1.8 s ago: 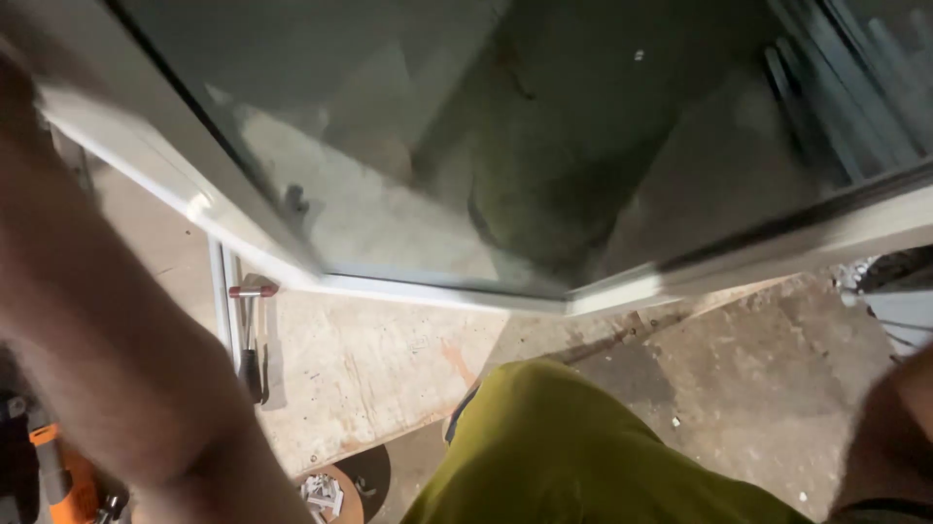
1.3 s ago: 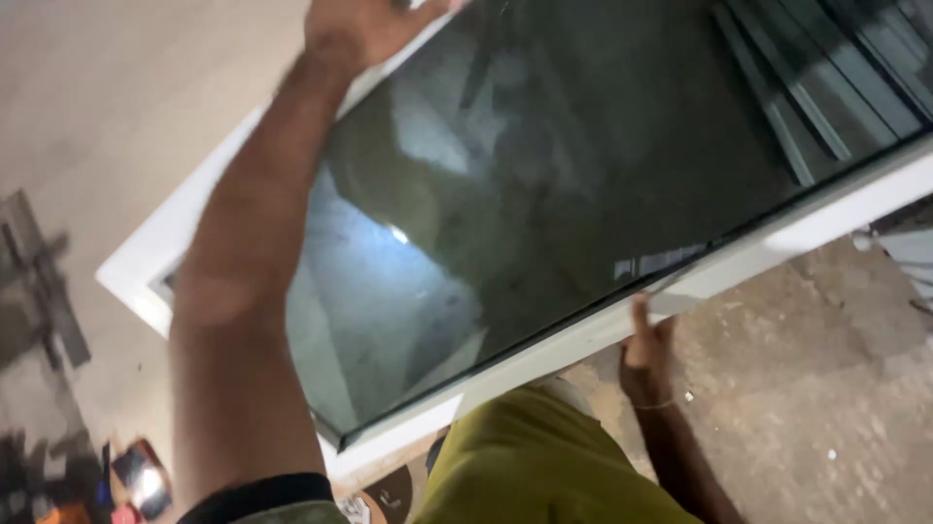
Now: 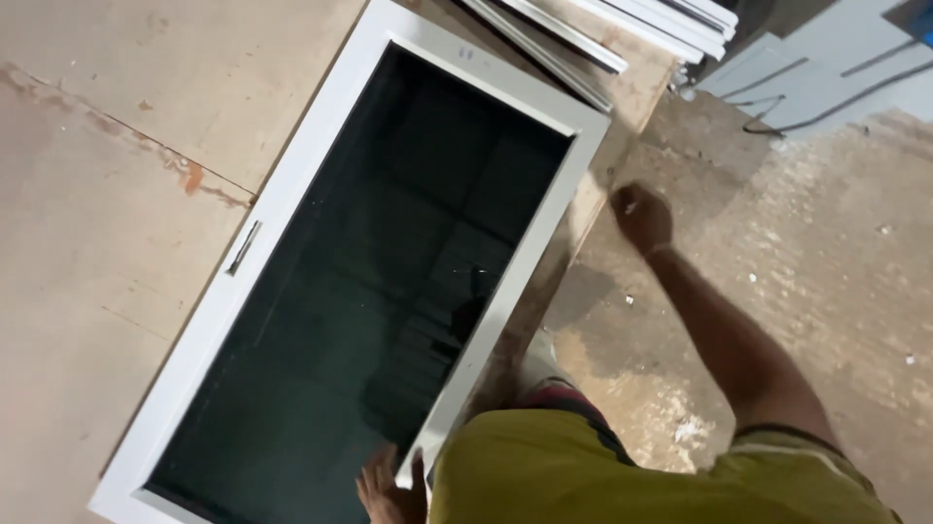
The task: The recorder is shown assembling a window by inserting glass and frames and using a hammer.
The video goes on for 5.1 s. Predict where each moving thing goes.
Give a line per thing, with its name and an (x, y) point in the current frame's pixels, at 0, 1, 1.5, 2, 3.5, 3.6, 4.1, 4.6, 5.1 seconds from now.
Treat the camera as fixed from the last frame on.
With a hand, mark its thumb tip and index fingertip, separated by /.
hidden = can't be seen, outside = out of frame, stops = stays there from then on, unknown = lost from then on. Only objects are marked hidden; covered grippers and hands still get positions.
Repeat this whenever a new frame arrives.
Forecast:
white window sash with dark glass: (357, 284) (366, 318) stops
long white glazing bead strip: hidden hidden (409, 247) (403, 276) (431, 343) (444, 331) (420, 302) (433, 316) (437, 322)
left hand: (412, 444)/(386, 440) (510, 430)/(507, 417) (436, 377)/(373, 389) (435, 309)/(378, 305) (410, 423)/(388, 430) (422, 412)/(400, 419) (380, 408)/(354, 426) (394, 411)/(371, 423) (460, 404)/(392, 404)

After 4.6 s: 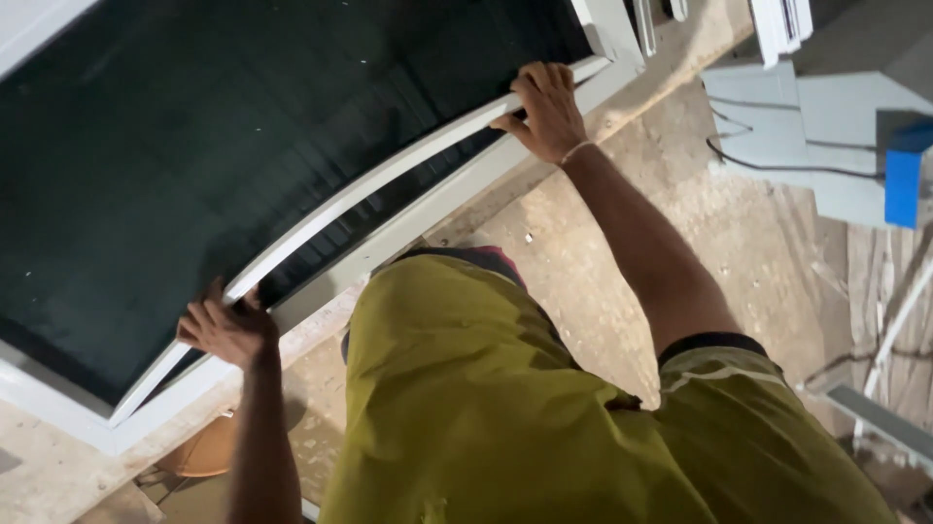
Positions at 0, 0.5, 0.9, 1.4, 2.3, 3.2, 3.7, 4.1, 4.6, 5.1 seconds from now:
long white glazing bead strip: (343, 201) (345, 210) (325, 221) (333, 223) (348, 199) (347, 212) (356, 220) (358, 216) (358, 220) (335, 238)
red-headed mallet with black grip: outside outside outside outside (667, 74) (657, 82) (647, 71) (655, 67) (674, 32) (573, 101)
left hand: (253, 283)/(220, 283) (334, 301)/(255, 276) (301, 324)/(225, 289) outside (407, 243)/(317, 210) (484, 180)/(423, 141) (475, 184)/(440, 175) (475, 184)/(441, 171) (470, 191)/(439, 162) (475, 192)/(439, 169)
right hand: (492, 123)/(515, 91) (506, 178)/(521, 95) (518, 157)/(516, 88) (453, 229)/(477, 174) (633, 106)/(634, 84) (657, 118)/(667, 57) (666, 102)/(651, 51) (670, 104)/(656, 51) (669, 63)/(665, 9) (586, 145)/(582, 98)

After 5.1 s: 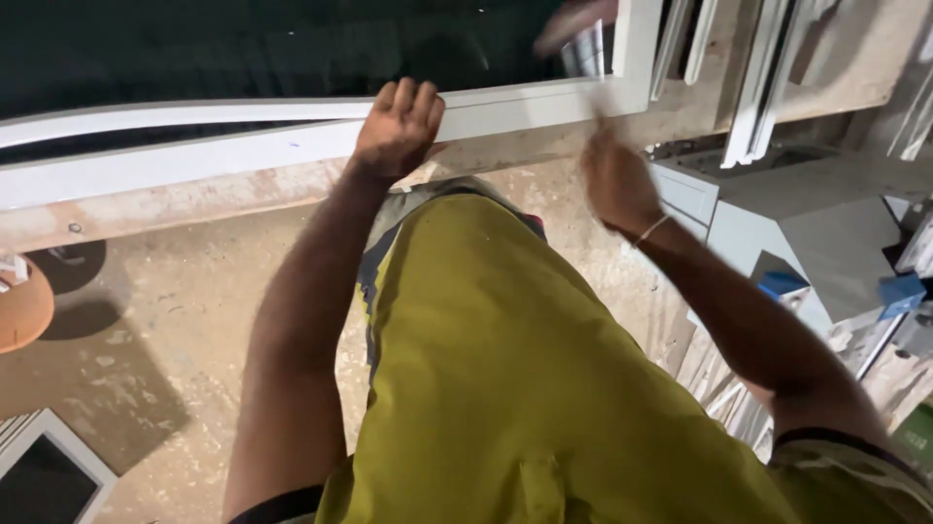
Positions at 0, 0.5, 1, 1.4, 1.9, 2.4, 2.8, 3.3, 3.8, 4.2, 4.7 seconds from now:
long white glazing bead strip: (277, 109) (236, 109) (212, 131) (160, 127) (153, 124) (138, 150) (135, 144) (142, 143) (146, 144) (144, 146) (164, 143)
red-headed mallet with black grip: (598, 96) (555, 142) (522, 123) (401, 168) (354, 180) (362, 146) (343, 131) (362, 190) (321, 155) (271, 137) (130, 189)
left hand: (458, 141)/(433, 97) (345, 158)/(279, 98) (339, 171)/(285, 123) (334, 164)/(289, 108) (305, 171)/(255, 118) (193, 189)/(129, 136) (193, 187)/(128, 138) (190, 186)/(125, 138) (188, 188)/(118, 136) (190, 193)/(124, 140) (113, 203)/(37, 161)
right hand: (584, 149)/(602, 101) (559, 187)/(565, 132) (535, 140)/(553, 88) (426, 178)/(421, 128) (355, 223)/(353, 161) (341, 197)/(354, 122) (317, 171)/(327, 104) (370, 174)/(368, 109) (320, 195)/(315, 128) (260, 181)/(255, 102) (146, 231)/(110, 148)

